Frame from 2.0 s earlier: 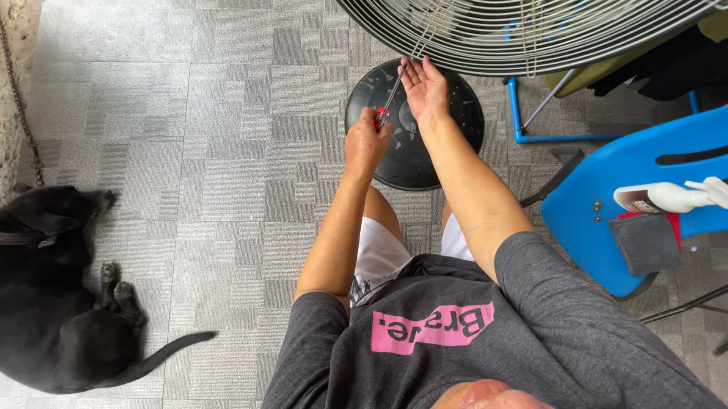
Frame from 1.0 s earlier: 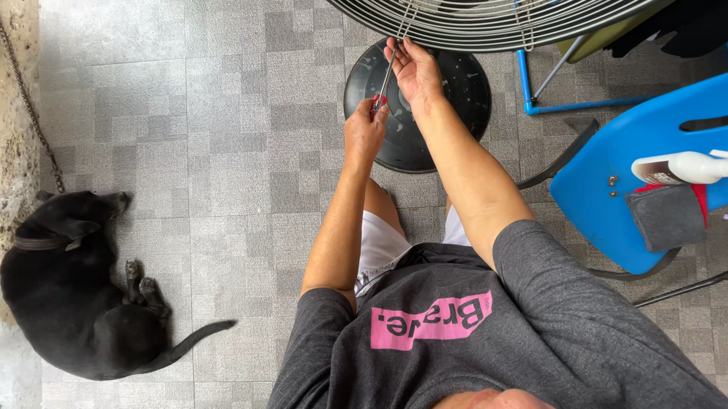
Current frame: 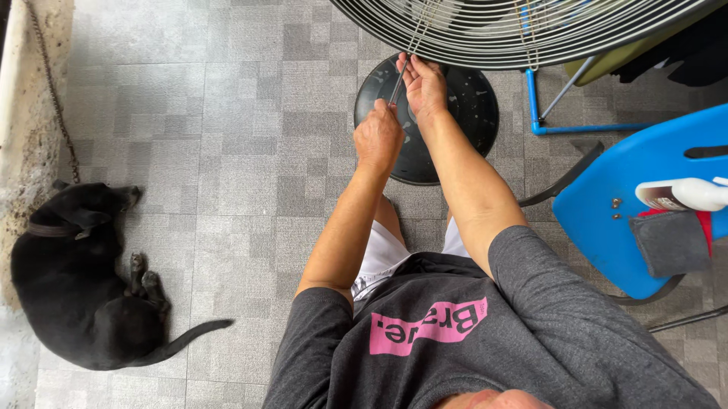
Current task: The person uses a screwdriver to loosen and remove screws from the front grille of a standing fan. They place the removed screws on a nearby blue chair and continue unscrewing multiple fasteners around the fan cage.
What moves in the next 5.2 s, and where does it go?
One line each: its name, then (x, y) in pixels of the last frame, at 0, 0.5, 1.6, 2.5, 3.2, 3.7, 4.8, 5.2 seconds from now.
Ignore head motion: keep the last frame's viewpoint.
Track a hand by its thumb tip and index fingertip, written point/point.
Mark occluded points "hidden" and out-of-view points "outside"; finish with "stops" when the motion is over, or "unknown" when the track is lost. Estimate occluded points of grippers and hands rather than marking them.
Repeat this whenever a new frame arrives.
left hand: (392, 105)/(384, 113) (396, 104)/(396, 112) (384, 97)/(395, 120) (390, 114)/(380, 119) (389, 118)/(385, 123) (392, 120)/(382, 120) (380, 122)/(391, 131) (387, 120)/(383, 128)
right hand: (414, 56)/(413, 50) (413, 58)/(412, 51) (410, 66)/(400, 64) (404, 67)/(399, 66) (403, 72)/(397, 71) stops

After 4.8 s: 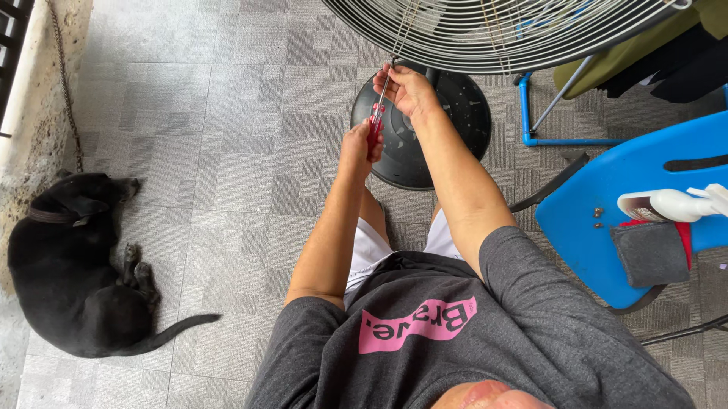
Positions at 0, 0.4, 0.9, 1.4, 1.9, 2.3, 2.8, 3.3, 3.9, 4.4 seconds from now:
left hand: (368, 117)/(378, 127) (374, 115)/(370, 123) (372, 119)/(369, 126) (375, 124)/(369, 128) (381, 127)/(368, 130) (375, 119)/(376, 131) stops
right hand: (391, 69)/(386, 67) (389, 69)/(383, 68) (391, 73)/(386, 72) (396, 67)/(392, 66) (399, 64)/(392, 67) (400, 62)/(396, 67) (399, 65)/(397, 66) (398, 68)/(396, 69) (406, 69)/(397, 68) (400, 63)/(397, 67)

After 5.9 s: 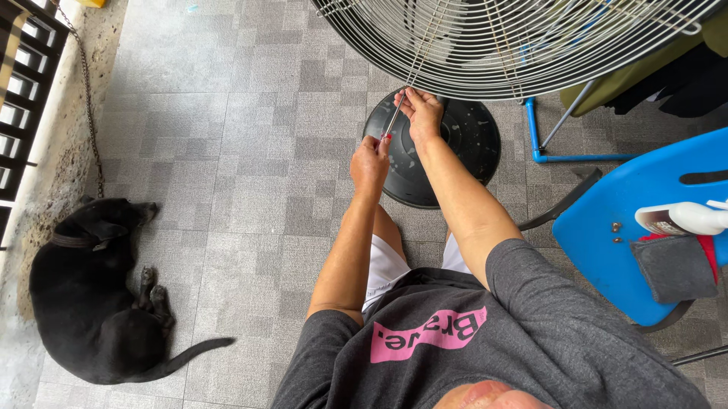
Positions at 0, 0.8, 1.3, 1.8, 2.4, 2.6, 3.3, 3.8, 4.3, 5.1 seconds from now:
red-handled screwdriver: (388, 131) (391, 127) (404, 120) (646, 161) (607, 207) (600, 207) (607, 204) (608, 205) (608, 179) (269, 49)
small dark screw: (406, 91) (408, 85) (428, 80) (714, 174) (649, 256) (647, 240) (639, 228) (636, 229) hidden hidden
left hand: (387, 139)/(379, 148) (393, 138)/(380, 142) (403, 128)/(393, 137) (636, 164)/(625, 151) (607, 207)/(597, 197) (602, 207)/(593, 197) (610, 203)/(600, 195) (607, 202)/(599, 193) (598, 185)/(590, 171) (275, 70)/(261, 62)
right hand: (410, 89)/(407, 88) (414, 83)/(410, 85) (434, 74)/(432, 77) (714, 170)/(707, 172) (636, 244)/(643, 248) (629, 238)/(640, 239) (620, 228)/(640, 225) (623, 228)/(633, 226) (655, 220)/(662, 216) (336, 33)/(336, 33)

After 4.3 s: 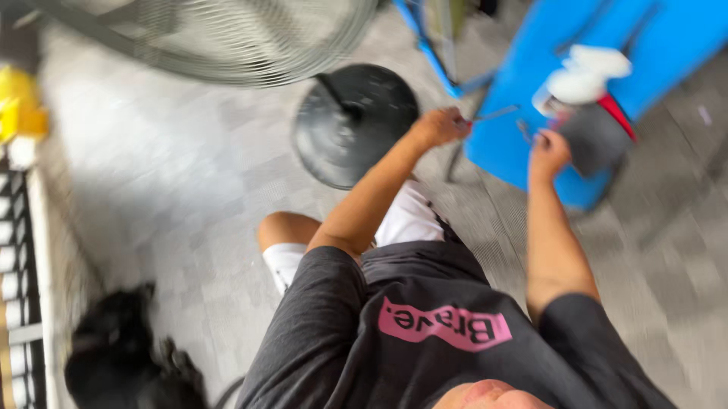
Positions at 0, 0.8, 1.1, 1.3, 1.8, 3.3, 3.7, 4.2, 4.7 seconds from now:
red-handled screwdriver: (472, 120) (108, 198) (48, 180) (17, 165) outside (113, 225) (123, 214) (114, 211) (121, 211)
left hand: (465, 131)/(456, 122) (121, 210)/(111, 209) (61, 195)/(51, 195) (28, 175)/(25, 177) outside (122, 231)/(118, 231) (127, 219)/(125, 218) (118, 217)/(116, 216) (124, 217)/(123, 216)
right hand: (539, 130)/(542, 123) (158, 151)/(159, 151) (85, 136)/(83, 136) (71, 120)/(69, 120) outside (121, 149)/(116, 146) (153, 145)/(151, 140) (129, 155)/(130, 145) (118, 159)/(121, 147)

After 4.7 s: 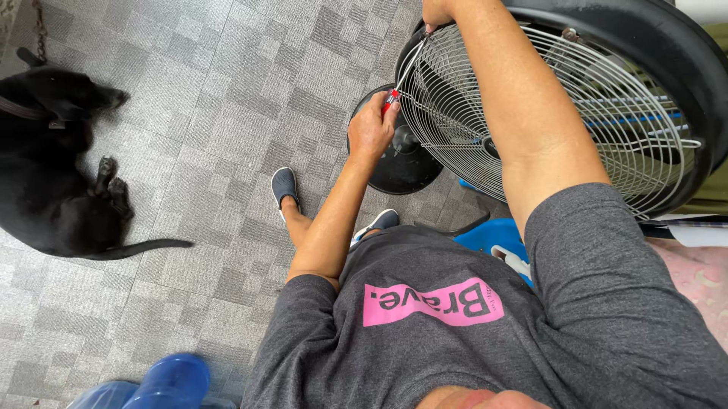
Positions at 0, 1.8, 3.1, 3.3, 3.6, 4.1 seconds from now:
red-handled screwdriver: (396, 91) (406, 95) (426, 93) (425, 102) (430, 104) (437, 102)
left hand: (396, 103)/(386, 92) (404, 94)/(392, 101) (422, 98)/(410, 109) (415, 95)/(426, 116) (433, 124)/(406, 116) (437, 129)/(415, 119)
right hand: (424, 26)/(434, 16) (433, 29)/(439, 24) (450, 81)/(449, 86) (453, 72)/(437, 71) (442, 69)/(433, 68) (445, 65)/(437, 65)

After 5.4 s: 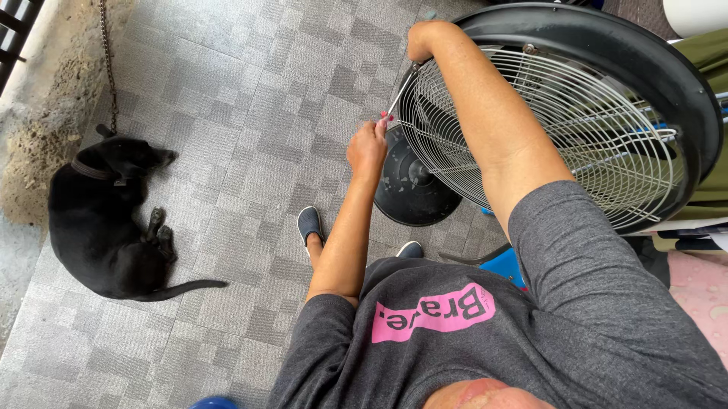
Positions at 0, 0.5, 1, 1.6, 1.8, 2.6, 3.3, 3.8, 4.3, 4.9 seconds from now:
red-handled screwdriver: (388, 112) (386, 108) (388, 106) (393, 103) (393, 103) (378, 75) (388, 37) (378, 39) (370, 37) (518, 116)
round wire front fan grille: (500, 157) (490, 158) (488, 158) (474, 160) (474, 160) (476, 159) (473, 160) (469, 155) (460, 151) (504, 111)
small dark screw: (414, 67) (412, 62) (413, 58) (411, 53) (412, 54) (414, 52) (412, 48) (404, 49) (395, 47) hidden
left hand: (383, 122)/(378, 132) (384, 119)/(375, 125) (384, 116)/(378, 128) (390, 114)/(388, 123) (392, 113)/(388, 120) (396, 86)/(392, 87) (408, 53)/(407, 51) (397, 52)/(397, 47) (391, 53)/(391, 47) (522, 150)/(526, 146)
right hand: (421, 53)/(422, 51) (423, 52)/(421, 52) (422, 59)/(414, 52) (422, 57)/(413, 49) (418, 63)/(414, 50) (416, 58)/(415, 47) (419, 57)/(422, 48) (427, 55)/(424, 51) (494, 99)/(493, 92) (538, 163)/(550, 154)

